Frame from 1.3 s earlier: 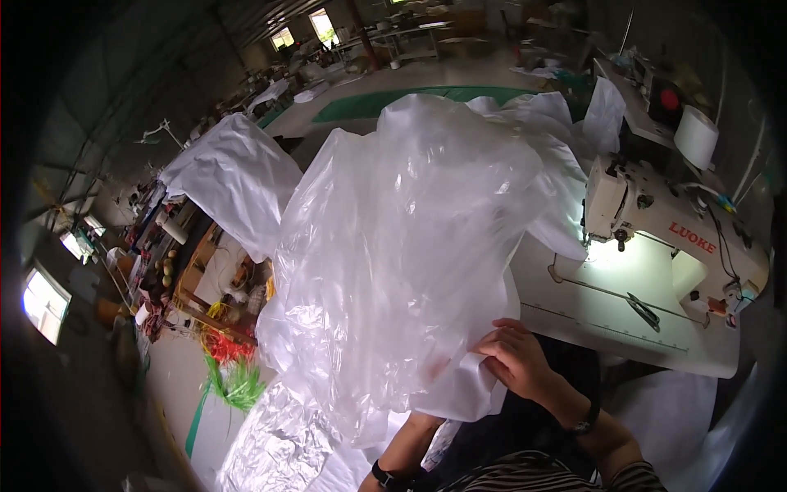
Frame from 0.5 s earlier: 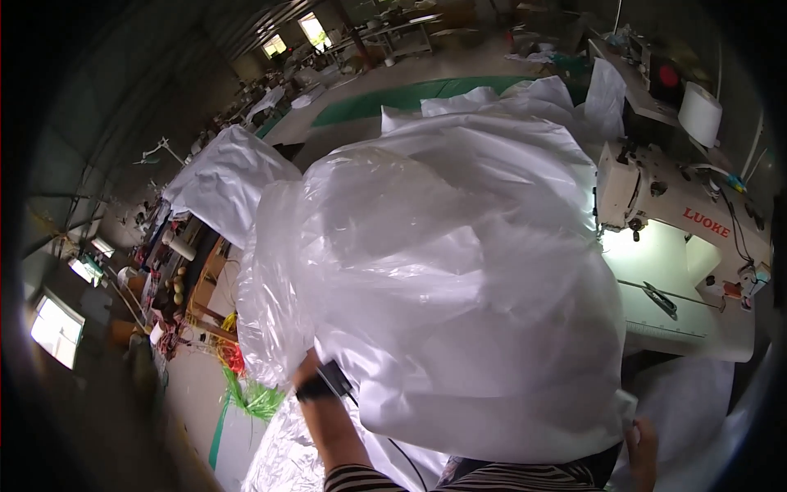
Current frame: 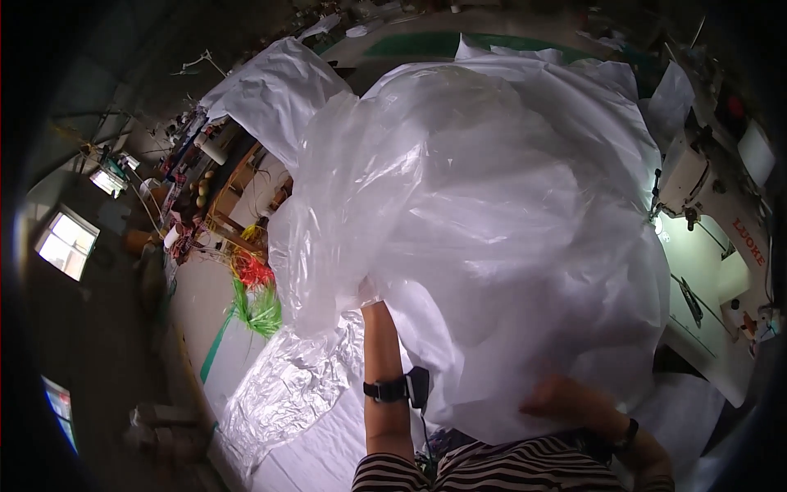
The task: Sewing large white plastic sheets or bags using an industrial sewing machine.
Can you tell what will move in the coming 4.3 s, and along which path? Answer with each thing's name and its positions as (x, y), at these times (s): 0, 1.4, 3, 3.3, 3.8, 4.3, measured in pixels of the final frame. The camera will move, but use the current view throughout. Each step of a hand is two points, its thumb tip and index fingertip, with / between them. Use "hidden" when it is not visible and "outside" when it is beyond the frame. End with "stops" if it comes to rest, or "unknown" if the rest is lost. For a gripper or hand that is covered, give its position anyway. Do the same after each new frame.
large white plastic bag with clear liner: (473, 246) (502, 170) (521, 213) (527, 213) (539, 195) (539, 183)
left hand: (415, 403)/(409, 383) (432, 316)/(439, 291) (563, 377)/(567, 367) (561, 396)/(566, 392) (553, 286)/(564, 257) (578, 204)/(582, 182)
right hand: (531, 417)/(526, 398) (578, 351)/(604, 327) (581, 366)/(589, 349) (587, 371)/(612, 348) (574, 373)/(601, 340) (620, 286)/(630, 270)

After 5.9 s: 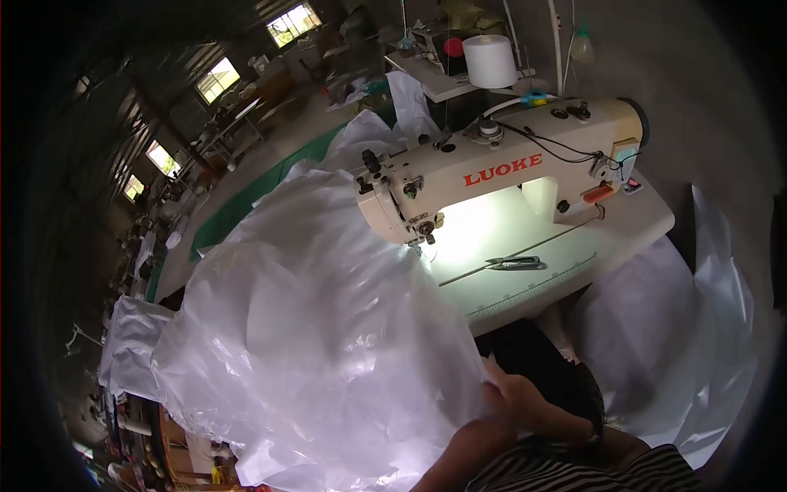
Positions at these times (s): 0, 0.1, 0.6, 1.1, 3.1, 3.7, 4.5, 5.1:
large white plastic bag with clear liner: (314, 338) (315, 331) (313, 321) (303, 316) (300, 319) (299, 326) stops
left hand: (493, 432)/(495, 427) (420, 404)/(411, 389) (325, 311)/(314, 297) (316, 300)/(309, 285) (251, 426)/(249, 416) (437, 396)/(427, 385) (419, 347)/(402, 330) (469, 401)/(473, 394)
right hand: (483, 394)/(481, 362) (494, 399)/(488, 365) (450, 365)/(448, 328) (459, 343)/(463, 306) (466, 358)/(455, 329) (450, 330)/(446, 302) (460, 343)/(452, 316) (459, 341)/(455, 314)

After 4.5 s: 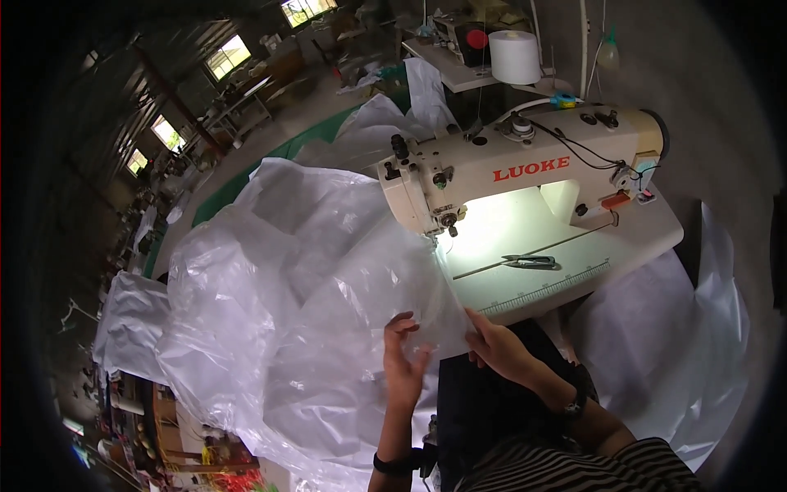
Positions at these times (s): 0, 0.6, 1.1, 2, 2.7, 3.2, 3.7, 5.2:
large white plastic bag with clear liner: (307, 314) (304, 312) (294, 302) (285, 292) (283, 290) (283, 289) (282, 294) (285, 296)
left hand: (431, 339)/(415, 322) (474, 396)/(479, 390) (397, 321)/(411, 298) (429, 274)/(428, 270) (434, 273)/(432, 266) (430, 257)/(423, 257) (427, 253)/(420, 252) (321, 361)/(304, 348)
right hand: (470, 337)/(463, 310) (469, 335)/(466, 307) (459, 317)/(454, 295) (455, 280)/(448, 268) (448, 263)/(451, 265) (451, 266)/(450, 261) (449, 260)/(444, 257) (410, 387)/(413, 385)

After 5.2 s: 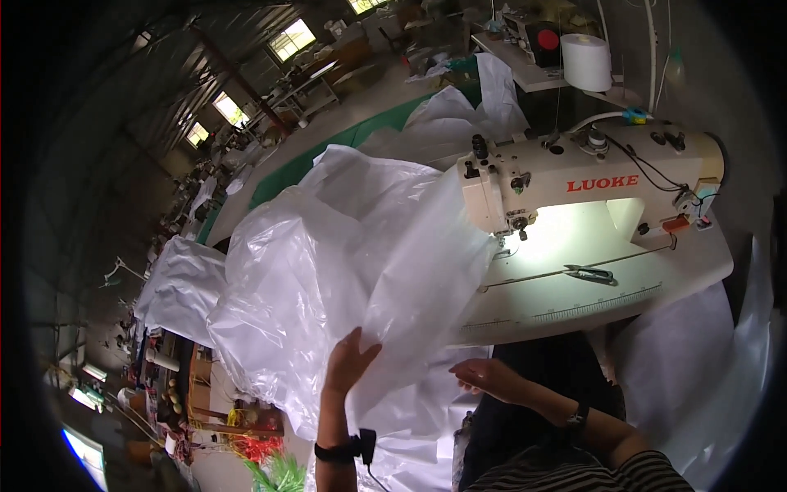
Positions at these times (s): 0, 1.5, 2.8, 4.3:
large white plastic bag with clear liner: (350, 277) (381, 322) (380, 310) (399, 344)
left hand: (376, 344)/(361, 329) (512, 331)/(513, 305) (442, 304)/(435, 279) (483, 422)/(475, 414)
right hand: (457, 381)/(459, 380) (546, 411)/(546, 382) (516, 386)/(531, 351) (545, 421)/(547, 420)

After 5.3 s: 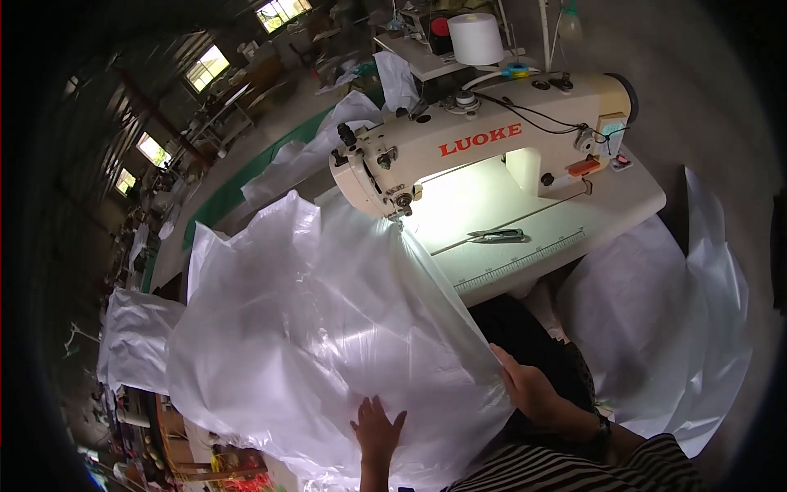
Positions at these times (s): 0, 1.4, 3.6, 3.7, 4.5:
large white plastic bag with clear liner: (332, 338) (302, 324) (298, 282) (298, 285) (304, 300)
left hand: (405, 415)/(375, 398) (318, 338)/(307, 342) (304, 261)/(296, 252) (308, 261)/(297, 250) (458, 395)/(464, 375)
right hand: (501, 374)/(499, 344) (431, 278)/(429, 263) (440, 294)/(433, 268) (441, 299)/(438, 270) (458, 339)/(458, 304)

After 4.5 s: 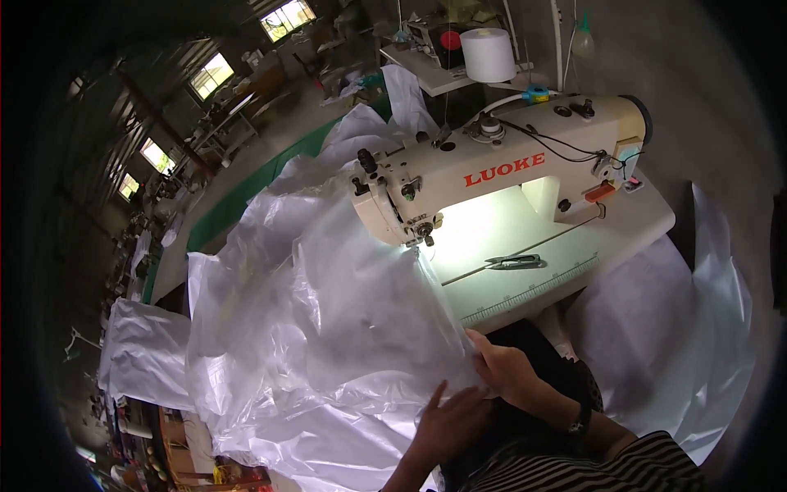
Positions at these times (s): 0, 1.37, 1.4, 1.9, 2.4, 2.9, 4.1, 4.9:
large white plastic bag with clear liner: (320, 326) (313, 315) (313, 314) (303, 302) (300, 305) (306, 297) (304, 296) (298, 300)
left hand: (474, 417)/(481, 398) (272, 404)/(262, 399) (263, 396)/(247, 397) (281, 393)/(265, 376) (379, 348)/(363, 331) (335, 336)/(318, 315) (373, 398)/(358, 376) (380, 332)/(376, 331)
right hand: (475, 363)/(476, 329) (476, 365)/(464, 332) (473, 366)/(460, 333) (444, 317)/(438, 292) (459, 331)/(453, 301) (469, 348)/(458, 334) (445, 334)/(445, 326) (458, 342)/(449, 311)

